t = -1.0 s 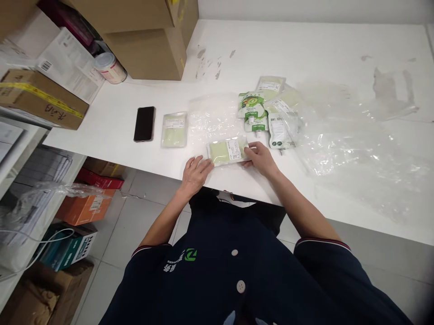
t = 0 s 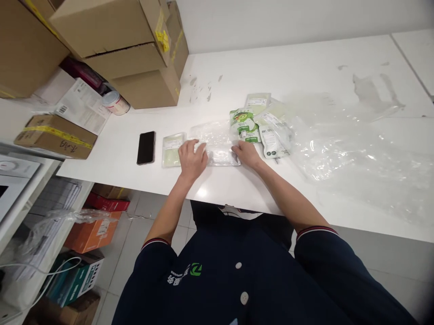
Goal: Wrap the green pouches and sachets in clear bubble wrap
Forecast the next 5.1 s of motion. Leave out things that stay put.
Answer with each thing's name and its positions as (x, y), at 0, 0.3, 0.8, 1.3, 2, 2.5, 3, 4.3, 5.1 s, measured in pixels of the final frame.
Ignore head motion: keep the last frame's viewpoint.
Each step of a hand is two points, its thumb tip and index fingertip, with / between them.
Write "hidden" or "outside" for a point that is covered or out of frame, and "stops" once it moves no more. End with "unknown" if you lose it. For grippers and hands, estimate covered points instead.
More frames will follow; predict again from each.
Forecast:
clear sachet of pale green powder: (221, 156) (224, 156) (224, 181) (221, 165) (218, 166) (228, 176) (223, 177) (160, 138) (163, 137)
clear bubble wrap sheet: (216, 144) (216, 143) (216, 170) (216, 165) (213, 164) (223, 168) (222, 174) (160, 138) (163, 137)
clear bubble wrap sheet: hidden hidden hidden hidden hidden hidden hidden (323, 143) (293, 116)
left hand: (205, 154)/(207, 146) (205, 165)/(217, 151) (203, 184)/(210, 179) (206, 161)/(203, 156) (203, 166)/(199, 159) (215, 159)/(214, 153) (212, 159)/(209, 152) (181, 130)/(182, 127) (250, 136)/(252, 134)
right hand: (233, 147)/(238, 151) (235, 148)/(236, 140) (238, 182)/(231, 179) (237, 166)/(237, 154) (219, 180)/(222, 167) (227, 154)/(220, 143) (224, 157)/(222, 157) (277, 150)/(279, 144) (332, 135)/(312, 145)

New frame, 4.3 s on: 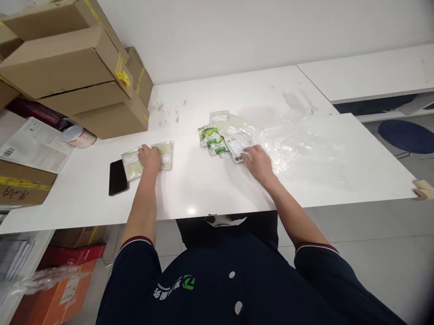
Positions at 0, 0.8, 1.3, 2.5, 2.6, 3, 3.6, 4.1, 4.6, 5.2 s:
green and white spout pouch: (237, 148) (237, 148) (237, 148) (248, 147) (262, 140) (222, 183) (224, 193) (229, 178) (228, 169) (229, 196)
clear bubble wrap sheet: (271, 144) (243, 128) (202, 164) (213, 181) (210, 181) (214, 176) (217, 175) (223, 165) (223, 162) (218, 186)
left hand: (155, 153)/(156, 150) (214, 149)/(218, 147) (190, 170)/(195, 170) (208, 220)/(213, 199) (208, 220)/(213, 199) (213, 208)/(214, 204) (211, 207)/(216, 205) (218, 170)/(214, 176) (215, 183)/(222, 166) (210, 205)/(221, 190)
right hand: (241, 156)/(242, 151) (272, 138)/(263, 148) (213, 173)/(215, 176) (258, 156)/(254, 151) (270, 150)/(265, 148) (244, 188)/(232, 183) (243, 213)/(230, 200) (240, 177)/(235, 180) (236, 160)/(240, 160) (245, 196)/(231, 189)

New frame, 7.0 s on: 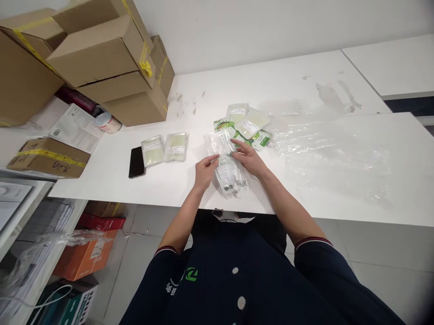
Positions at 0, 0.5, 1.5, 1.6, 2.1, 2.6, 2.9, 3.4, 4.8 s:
green and white spout pouch: (230, 174) (224, 176) (161, 176) (162, 173) (164, 166) (156, 175) stops
clear bubble wrap sheet: (226, 164) (222, 169) (161, 176) (162, 173) (164, 166) (156, 175) stops
clear sachet of pale green powder: (252, 124) (252, 124) (252, 124) (252, 124) (252, 124) (252, 124) (252, 124) (252, 124) (247, 105)
clear bubble wrap sheet: hidden hidden hidden (288, 126) (293, 127) (287, 104) (226, 160) (200, 165) (210, 169)
left hand: (220, 160)/(218, 156) (218, 160)/(214, 151) (153, 173)/(148, 166) (152, 169)/(147, 162) (159, 165)/(159, 159) (196, 159)/(197, 155) (215, 162)/(212, 158) (170, 155)/(176, 156) (220, 196)/(230, 204)
right hand: (233, 153)/(231, 140) (228, 160)/(224, 150) (219, 169)/(217, 166) (231, 166)/(230, 164) (295, 124)/(301, 117) (316, 107)/(312, 117) (251, 145)/(250, 149) (235, 151)/(233, 152) (258, 111)/(252, 106)

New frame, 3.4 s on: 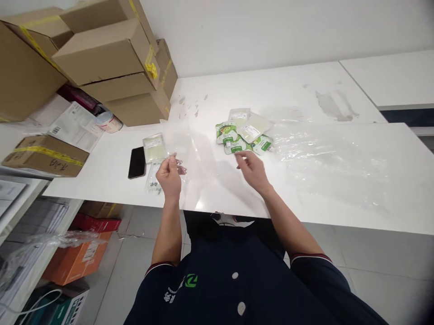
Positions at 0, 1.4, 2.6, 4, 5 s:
clear sachet of pale green powder: (255, 128) (252, 110) (223, 193) (221, 172) (223, 186)
clear bubble wrap sheet: (203, 167) (212, 172) (215, 170) (216, 164) (214, 175)
left hand: (173, 156)/(178, 157) (221, 199)/(231, 208) (200, 204)/(209, 199) (205, 160)/(205, 162) (207, 186)/(214, 182)
right hand: (238, 155)/(236, 155) (262, 116)/(256, 111) (230, 211)/(228, 191) (230, 169)/(235, 171) (234, 190)/(230, 182)

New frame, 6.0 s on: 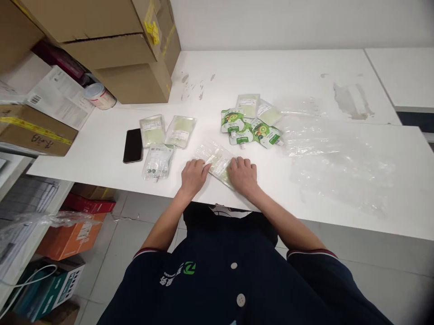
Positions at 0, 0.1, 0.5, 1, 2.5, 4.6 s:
clear sachet of pale green powder: (222, 167) (221, 167) (226, 170) (227, 177) (181, 162) (182, 165)
clear bubble wrap sheet: (218, 163) (218, 163) (222, 161) (226, 166) (181, 162) (182, 165)
left hand: (210, 166)/(208, 164) (209, 169)/(207, 166) (220, 156)/(222, 153) (224, 160)/(224, 150) (195, 168)/(193, 156) (220, 190)/(223, 178)
right hand: (230, 166)/(233, 160) (232, 169)/(235, 162) (233, 169)/(235, 161) (239, 155)/(235, 138) (243, 145)/(244, 143) (237, 132)/(234, 127)

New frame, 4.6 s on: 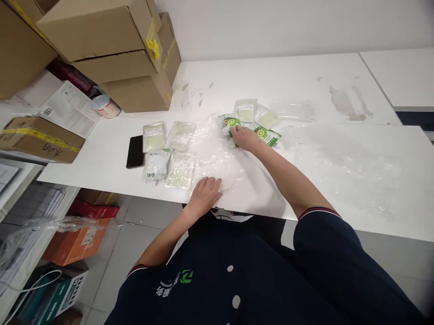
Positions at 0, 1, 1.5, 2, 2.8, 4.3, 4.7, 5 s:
green and white spout pouch: (237, 137) (235, 179) (239, 184) (238, 177) (242, 181) (233, 182) (231, 187) (227, 186)
clear bubble wrap sheet: (217, 155) (225, 166) (230, 167) (234, 164) (232, 169) (227, 174) (230, 173) (227, 182)
left hand: (219, 193)/(222, 182) (217, 197)/(221, 197) (219, 197)/(226, 195) (218, 161)/(220, 156) (218, 183)/(236, 174) (222, 172)/(215, 161) (231, 177)/(229, 162) (233, 177)/(230, 158)
right hand: (235, 136)/(232, 132) (248, 174)/(252, 179) (260, 190)/(257, 175) (250, 177)/(251, 184) (247, 195)/(243, 173) (236, 188)/(237, 178) (239, 176)/(234, 153) (234, 181)/(233, 176)

